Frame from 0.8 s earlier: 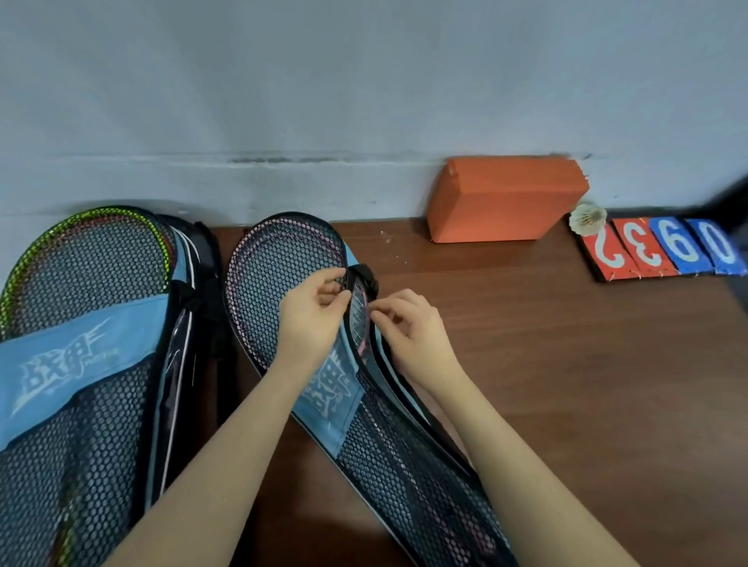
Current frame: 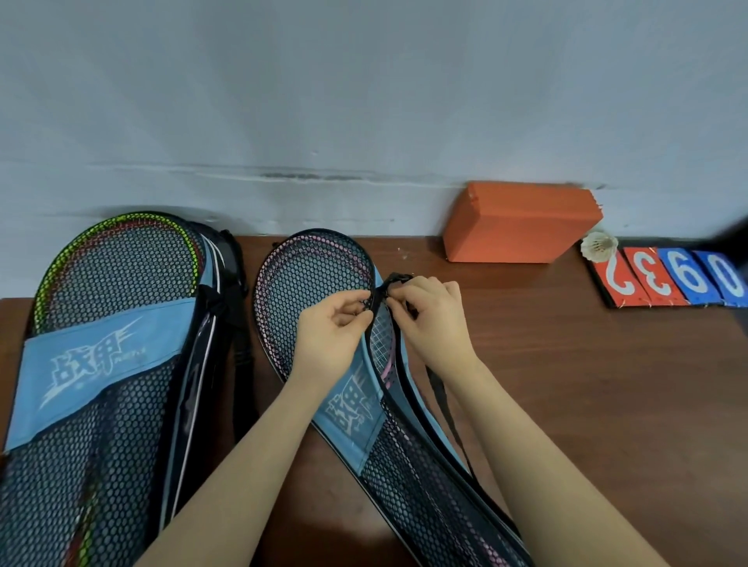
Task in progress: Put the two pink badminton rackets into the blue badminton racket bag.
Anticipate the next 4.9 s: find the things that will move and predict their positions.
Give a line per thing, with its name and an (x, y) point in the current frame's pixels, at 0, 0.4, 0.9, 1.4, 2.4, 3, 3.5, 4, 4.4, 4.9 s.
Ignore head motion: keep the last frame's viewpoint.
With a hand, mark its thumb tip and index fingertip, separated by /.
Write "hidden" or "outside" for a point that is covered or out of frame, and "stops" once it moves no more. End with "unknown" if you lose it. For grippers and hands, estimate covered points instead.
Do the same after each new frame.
blue mesh racket bag with pink rackets: (372, 421) (384, 423) (389, 423) (390, 418) (435, 479) (475, 520) (474, 499) (484, 456) (459, 437) (447, 457)
left hand: (368, 311)/(369, 290) (387, 303)/(389, 288) (423, 350)/(430, 346) (400, 343)/(403, 344) (454, 425)/(451, 423) (535, 516)/(527, 513) outside (614, 502)/(602, 500) (532, 511)/(507, 474) (465, 515)/(430, 465)
right hand: (392, 298)/(388, 299) (412, 338)/(404, 341) (438, 373)/(427, 370) (472, 424)/(464, 422) (552, 527)/(545, 526) outside outside outside (618, 532)/(614, 504) (551, 502)/(543, 490)

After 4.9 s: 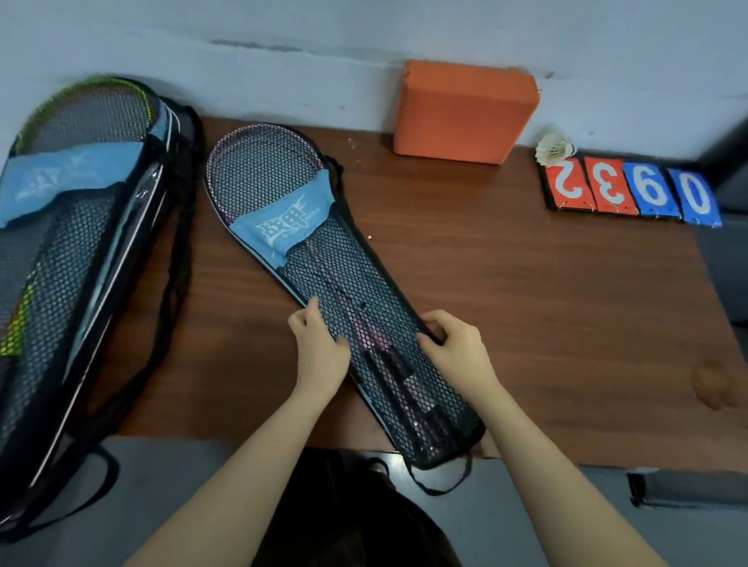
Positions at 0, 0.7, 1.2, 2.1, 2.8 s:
blue mesh racket bag with pink rackets: (330, 284) (310, 307) (251, 355) outside (13, 283)
left hand: (340, 335)/(317, 293) (291, 337)/(269, 306) (195, 341)/(181, 307) outside outside
right hand: (417, 333)/(414, 325) (359, 318)/(353, 290) (293, 317)/(289, 294) outside (48, 294)/(64, 269)

